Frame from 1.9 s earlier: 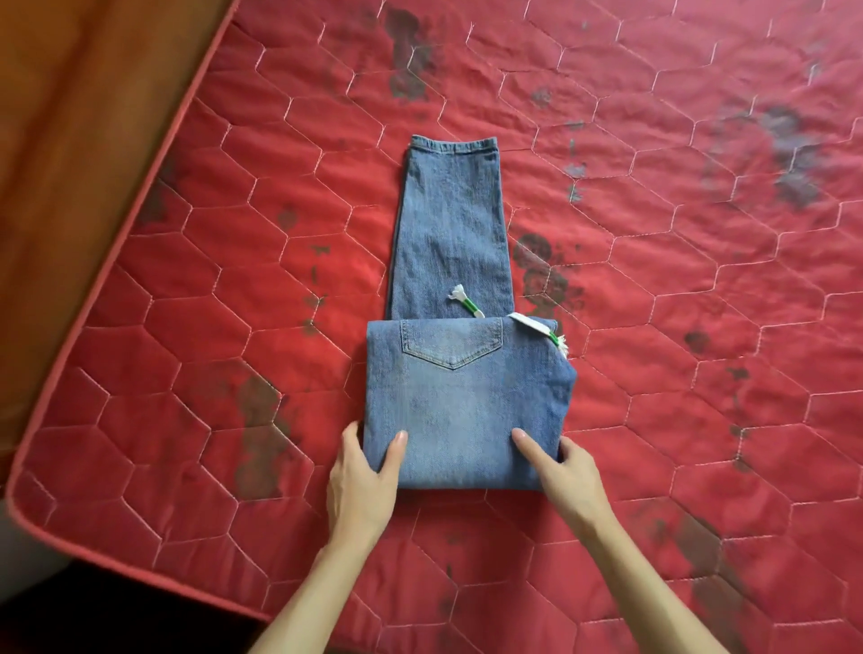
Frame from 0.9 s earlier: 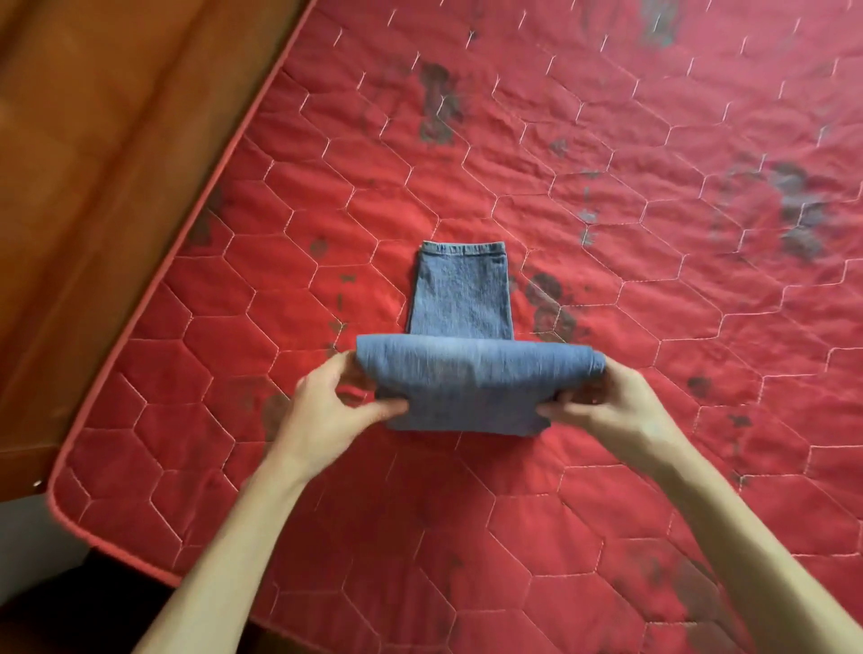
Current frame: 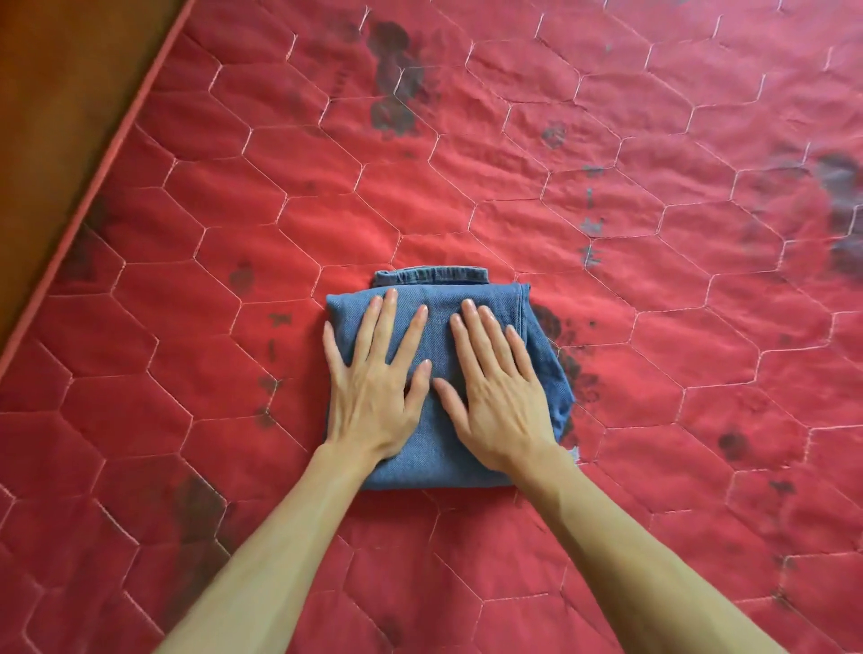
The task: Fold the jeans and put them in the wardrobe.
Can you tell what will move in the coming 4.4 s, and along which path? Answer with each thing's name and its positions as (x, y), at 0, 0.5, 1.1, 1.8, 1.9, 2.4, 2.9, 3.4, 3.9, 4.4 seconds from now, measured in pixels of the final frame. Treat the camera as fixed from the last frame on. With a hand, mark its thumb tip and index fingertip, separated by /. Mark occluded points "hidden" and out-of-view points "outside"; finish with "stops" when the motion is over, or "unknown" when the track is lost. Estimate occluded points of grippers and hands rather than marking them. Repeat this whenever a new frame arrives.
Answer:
blue jeans: (442, 378) (435, 393) (456, 525) hidden hidden hidden hidden hidden hidden hidden
left hand: (423, 364)/(417, 310) (391, 407)/(328, 371) (409, 495)/(408, 488) unknown
right hand: (441, 378)/(463, 319) (484, 397)/(544, 359) (513, 507)/(503, 487) unknown

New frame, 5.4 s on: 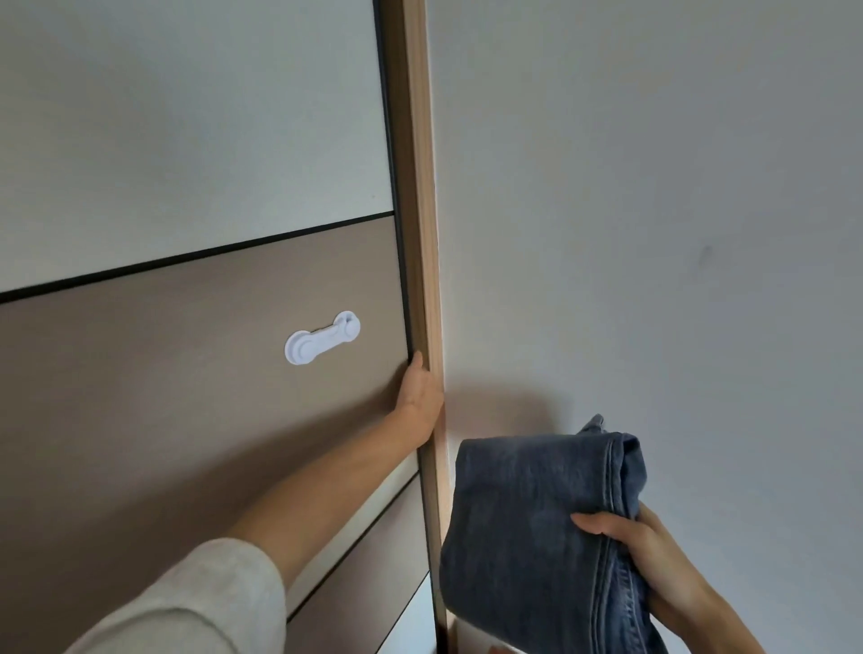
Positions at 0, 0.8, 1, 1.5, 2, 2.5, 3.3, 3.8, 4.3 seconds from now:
blue jeans: (542, 542) (507, 548) (492, 552) (426, 547) (381, 583) (229, 629) outside outside outside
sliding wardrobe door: (202, 344) (147, 384) (130, 396) outside outside hidden hidden hidden hidden
right hand: (575, 532)/(562, 499) (540, 518)/(536, 494) (524, 522)/(518, 497) (454, 518)/(450, 490) (406, 552)/(403, 512) (214, 618)/(223, 563) outside/(36, 644) outside outside

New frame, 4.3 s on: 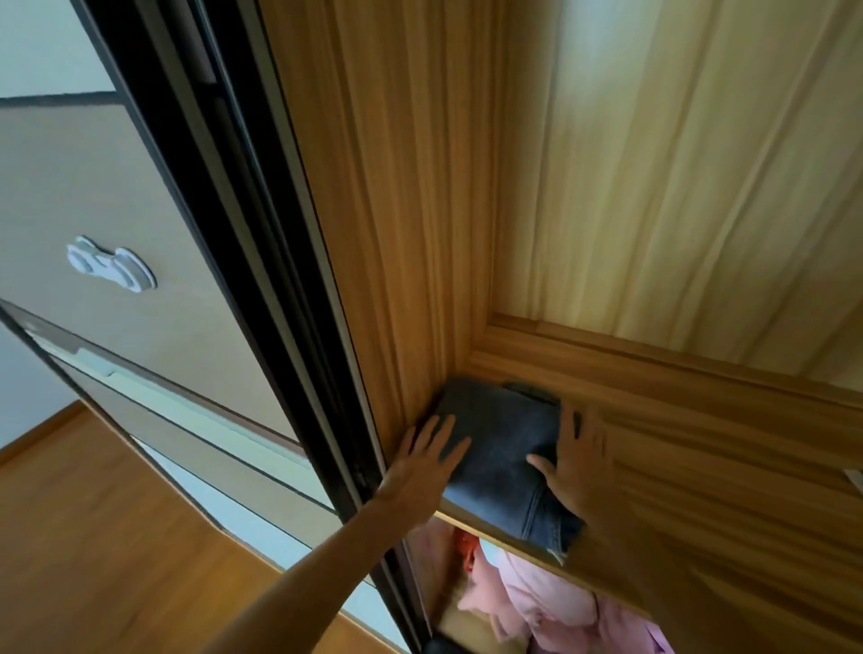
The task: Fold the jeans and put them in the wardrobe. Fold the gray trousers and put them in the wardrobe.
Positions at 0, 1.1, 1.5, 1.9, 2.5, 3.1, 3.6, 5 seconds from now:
blue jeans: (504, 456) (494, 430) (494, 430) (494, 430) hidden hidden hidden hidden
left hand: (436, 497)/(459, 439) (426, 496)/(429, 484) outside outside outside unknown
right hand: (517, 462)/(563, 417) (489, 500)/(488, 489) (329, 627)/(328, 624) outside outside outside unknown

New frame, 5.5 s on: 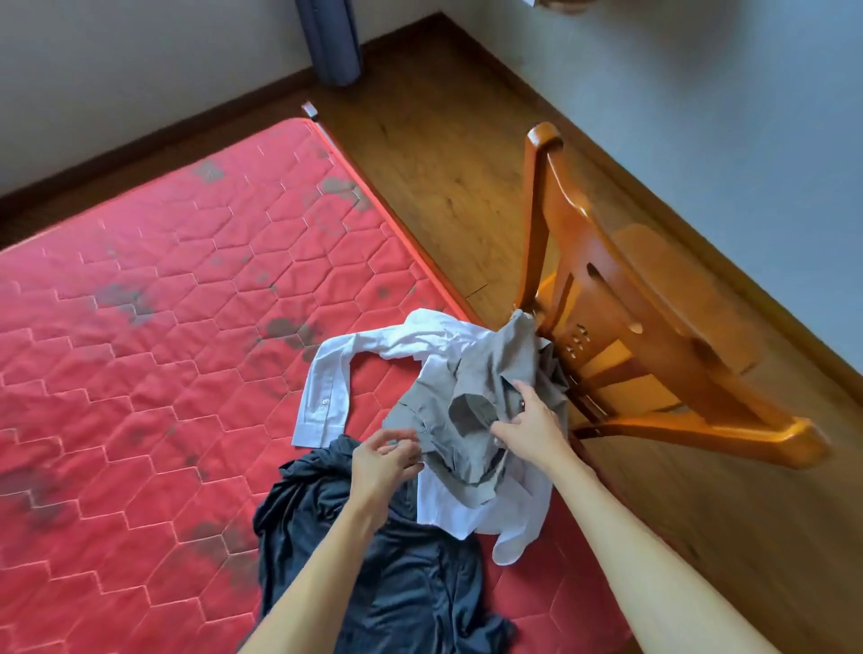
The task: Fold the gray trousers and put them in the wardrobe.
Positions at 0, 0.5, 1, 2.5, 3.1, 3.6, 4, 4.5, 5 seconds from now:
gray trousers: (475, 405) (431, 405) outside outside hidden outside outside (208, 639) (216, 631)
left hand: (414, 452)/(418, 444) (120, 521)/(168, 453) unknown
right hand: (493, 429)/(507, 389) (528, 375)/(503, 412) unknown

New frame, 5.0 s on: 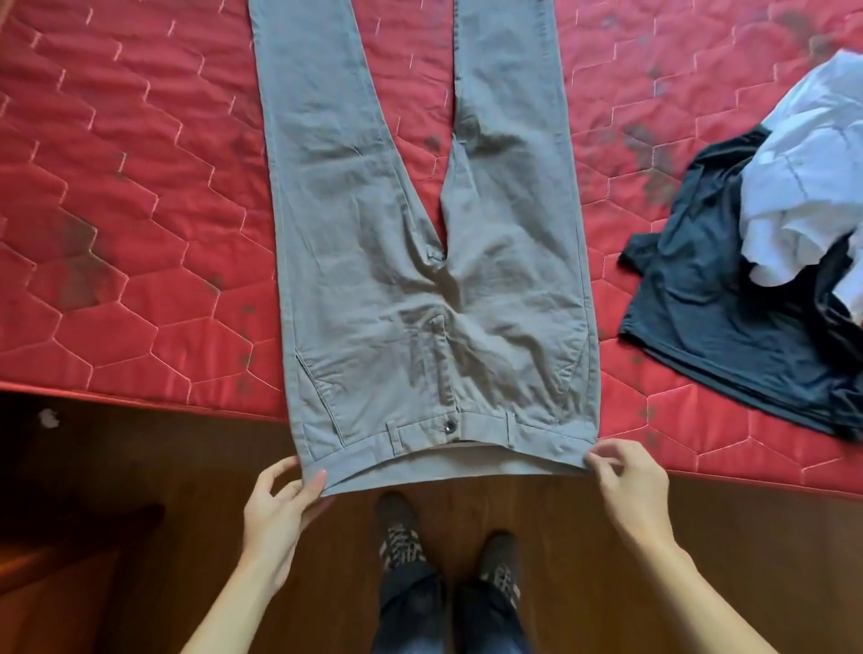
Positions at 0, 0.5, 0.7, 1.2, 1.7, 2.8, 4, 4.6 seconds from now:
gray trousers: (438, 283) (447, 312) (448, 314) (463, 343) (463, 343) (463, 343) (442, 309) (389, 268)
left hand: (324, 476)/(303, 461) (314, 498)/(301, 487) (324, 482)/(303, 466) (351, 290)/(352, 268) (383, 152)/(362, 134) (385, 50)/(365, 39) (425, 355)/(425, 347) (288, 363)/(313, 374)
right hand: (586, 457)/(590, 453) (566, 464)/(568, 477) (560, 468)/(573, 468) (489, 305)/(484, 271) (461, 157)/(473, 135) (519, 72)/(536, 54) (518, 387)/(543, 337) (286, 424)/(265, 374)

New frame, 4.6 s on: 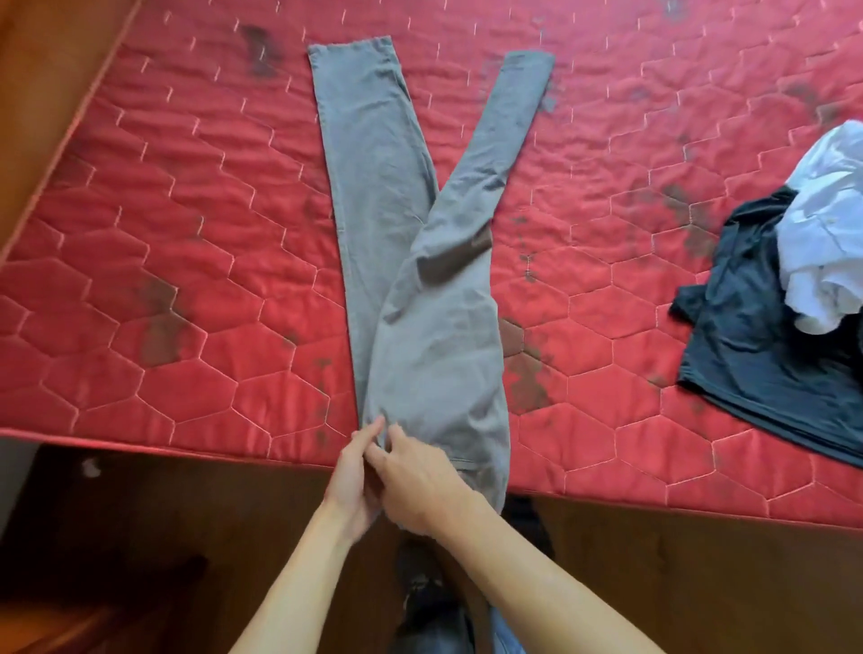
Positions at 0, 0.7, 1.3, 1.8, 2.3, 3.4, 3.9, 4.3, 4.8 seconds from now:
gray trousers: (425, 310) (423, 325) (418, 322) (407, 330) (434, 298) (417, 222) (420, 285) (425, 310) (428, 319)
left hand: (389, 420)/(411, 430) (393, 502)/(385, 490) (367, 450)/(348, 452) (412, 240)/(396, 250) (433, 129)/(443, 139) outside (341, 101)/(337, 120) (386, 214)/(385, 226) (314, 179)/(329, 184)
right hand: (387, 480)/(362, 429) (478, 448)/(495, 436) (508, 408)/(505, 391) (461, 268)/(471, 262) (474, 140)/(462, 151) outside (402, 96)/(411, 114) (414, 192)/(430, 176) (456, 185)/(462, 185)

